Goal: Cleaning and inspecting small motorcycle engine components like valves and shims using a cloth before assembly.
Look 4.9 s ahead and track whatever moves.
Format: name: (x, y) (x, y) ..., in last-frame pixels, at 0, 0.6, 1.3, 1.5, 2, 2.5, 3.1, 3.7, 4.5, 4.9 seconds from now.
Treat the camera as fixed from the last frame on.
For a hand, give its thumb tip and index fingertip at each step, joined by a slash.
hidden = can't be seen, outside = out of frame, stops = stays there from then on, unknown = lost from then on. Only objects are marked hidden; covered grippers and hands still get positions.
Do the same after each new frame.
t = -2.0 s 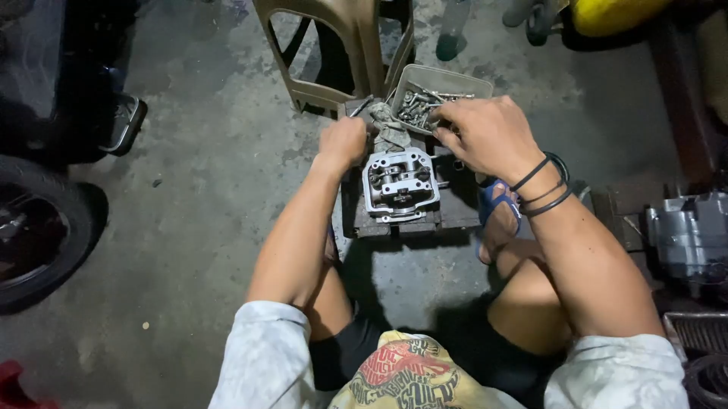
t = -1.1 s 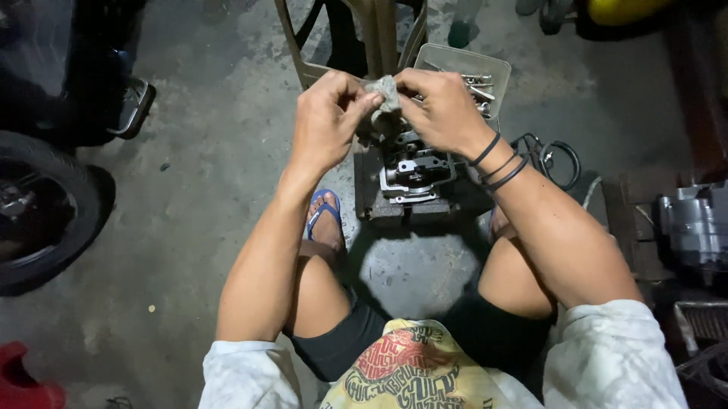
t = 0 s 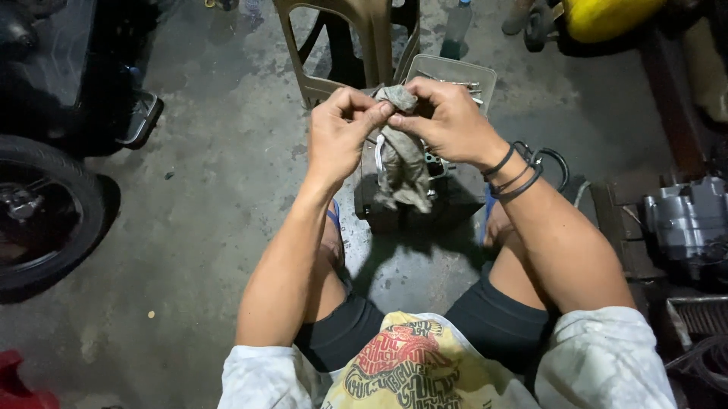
grey cloth rag: (399, 148) (416, 70) (353, 100) (354, 102) (354, 105) (358, 101) (377, 92) (388, 70) (409, 75) (405, 75)
left hand: (389, 106)/(380, 109) (390, 100)/(388, 98) (348, 88)/(338, 106) (350, 97)/(342, 105) (354, 102)/(345, 109) (355, 102)/(349, 112) (381, 110)/(378, 106) (388, 93)/(376, 37) (396, 91)/(409, 70) (400, 86)/(405, 68)
right hand: (391, 119)/(396, 107) (429, 58)/(443, 42) (426, 125)/(428, 108) (408, 127)/(426, 127) (406, 123)/(427, 133) (406, 133)/(428, 133) (399, 98)/(408, 94) (411, 72)/(404, 65) (419, 69)/(405, 61) (416, 74)/(417, 72)

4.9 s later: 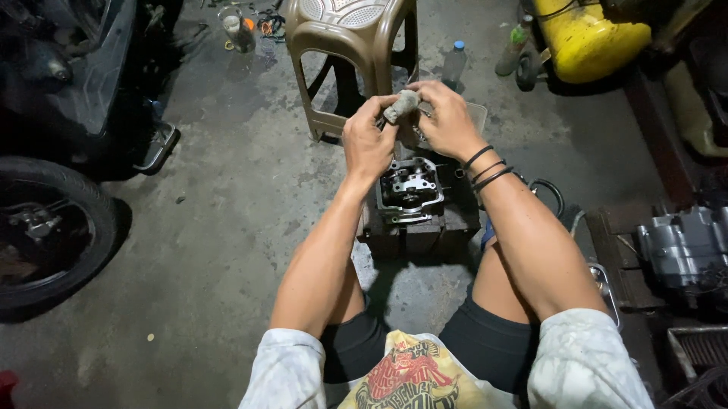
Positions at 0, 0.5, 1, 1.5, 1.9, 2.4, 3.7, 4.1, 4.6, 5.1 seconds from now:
grey cloth rag: (402, 107) (408, 93) (411, 89) (403, 93) (371, 93) (392, 101) (373, 96) (399, 103) (447, 133) (366, 94)
left hand: (397, 116)/(401, 100) (399, 112)/(393, 109) (385, 111)/(385, 108) (392, 108)/(381, 79) (367, 112)/(367, 100) (387, 122)/(383, 113) (372, 104)/(373, 99) (409, 113)/(398, 117) (439, 143)/(435, 141) (362, 113)/(361, 97)
right hand: (412, 107)/(413, 105) (432, 85)/(432, 78) (442, 80)/(434, 64) (423, 90)/(419, 82) (386, 99)/(386, 86) (401, 96)/(393, 84) (389, 97)/(391, 69) (428, 76)/(402, 56) (489, 53)/(443, 36) (377, 101)/(361, 77)

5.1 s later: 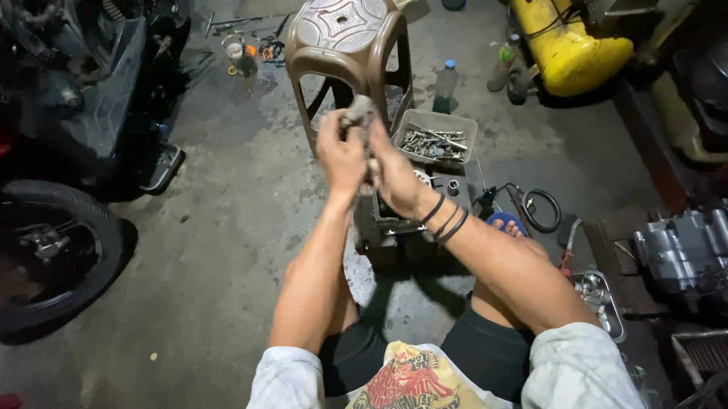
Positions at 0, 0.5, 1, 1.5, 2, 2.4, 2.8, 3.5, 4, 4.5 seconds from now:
grey cloth rag: (359, 112) (372, 101) (391, 132) (365, 162) (370, 155) (399, 103) (382, 136) (376, 164) (357, 163) (382, 139)
left hand: (356, 131)/(354, 115) (370, 123)/(376, 110) (404, 135)/(378, 103) (324, 114)/(316, 83) (355, 118)/(358, 83) (421, 150)/(399, 121) (384, 126)/(382, 127) (386, 185)/(375, 106) (362, 142)/(325, 109) (382, 150)/(349, 94)
right hand: (367, 119)/(353, 97) (381, 112)/(374, 87) (385, 135)/(383, 121) (354, 160)/(349, 150) (371, 147)/(362, 138) (409, 100)/(406, 94) (374, 131)/(372, 129) (367, 147)/(365, 154) (355, 170)/(356, 158) (378, 142)/(386, 133)

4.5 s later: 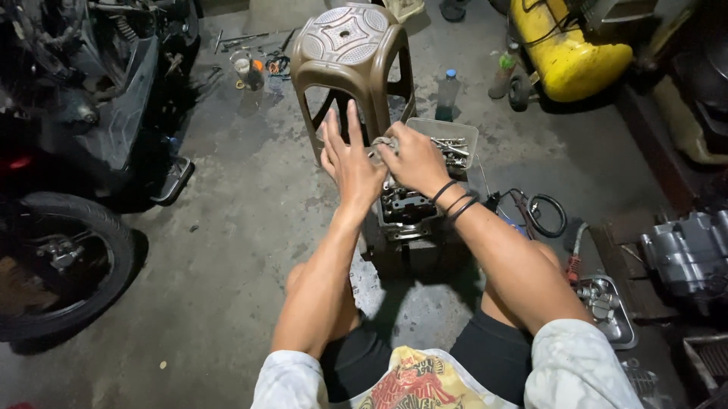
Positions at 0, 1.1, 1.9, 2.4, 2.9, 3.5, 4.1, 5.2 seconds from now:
grey cloth rag: (384, 147) (388, 141) (367, 158) (405, 115) (375, 158) (416, 116) (368, 165) (380, 150)
left hand: (385, 157)/(351, 104) (386, 144)/(350, 97) (326, 127)/(346, 103) (389, 141)/(401, 121) (324, 128)/(340, 109) (381, 140)/(358, 107) (318, 131)/(325, 107) (296, 139)/(321, 96)
right hand: (380, 149)/(388, 140) (384, 138)/(391, 134) (357, 157)/(364, 157) (402, 109)/(405, 114) (368, 145)/(371, 143) (412, 105)/(419, 102) (361, 167)/(365, 161) (383, 151)/(374, 147)

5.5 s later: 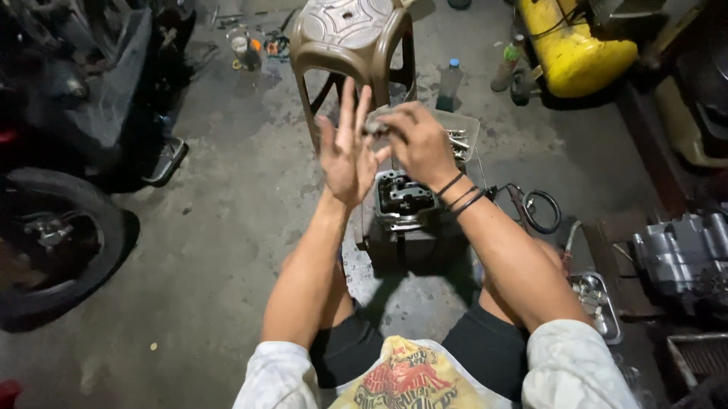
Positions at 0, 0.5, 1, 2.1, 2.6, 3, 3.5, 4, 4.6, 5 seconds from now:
grey cloth rag: (377, 125) (392, 103) (378, 150) stops
flat metal feeler gauge: hidden hidden hidden (428, 106) (425, 109) (431, 106) (431, 118) (438, 89) (435, 110) (431, 105)
left hand: (318, 117)/(350, 77) (319, 108)/(312, 104) (324, 125)/(315, 115) (360, 156)/(359, 147) (370, 167)/(364, 150) (368, 161)/(361, 145) (378, 161)/(372, 145) (382, 155)/(375, 140) (380, 154)/(375, 138) (346, 150)/(347, 140)
right hand: (392, 131)/(381, 118) (408, 124)/(399, 100) (422, 119)/(420, 105) (460, 139)/(469, 139) (430, 158)/(446, 147) (453, 130)/(462, 130) (444, 140)/(448, 139) (461, 117)/(470, 123) (471, 133)/(476, 133) (481, 140)/(488, 136)

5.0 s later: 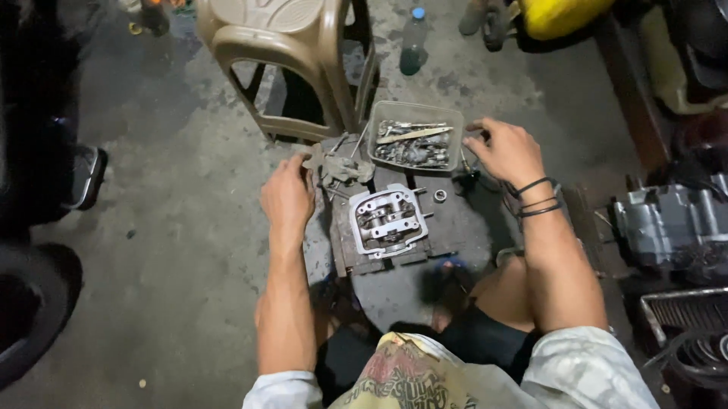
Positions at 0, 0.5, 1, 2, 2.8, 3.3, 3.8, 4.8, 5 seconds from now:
grey cloth rag: (345, 172) (360, 174) (354, 177) hidden hidden hidden hidden hidden hidden
clear plastic tub of bolts: (416, 137) (418, 139) (428, 139) (414, 150) stops
flat metal feeler gauge: (414, 135) (414, 135) (414, 135) (414, 135) (414, 135) (412, 140) (453, 112) (408, 102) (398, 96)
left hand: (308, 170)/(308, 156) (348, 176)/(350, 167) (345, 182)/(342, 174) (353, 126)/(350, 120) (383, 153)/(378, 139) (379, 153)/(375, 137) (380, 149)/(372, 135) (395, 139)/(391, 135) (389, 132)/(386, 132)
right hand: (468, 140)/(474, 130) (455, 141)/(463, 129) (477, 138)/(469, 131) (434, 118)/(436, 103) (444, 138)/(447, 134) (433, 155)/(446, 148) (444, 138)/(450, 137) (412, 131)/(411, 120) (402, 125)/(404, 110)

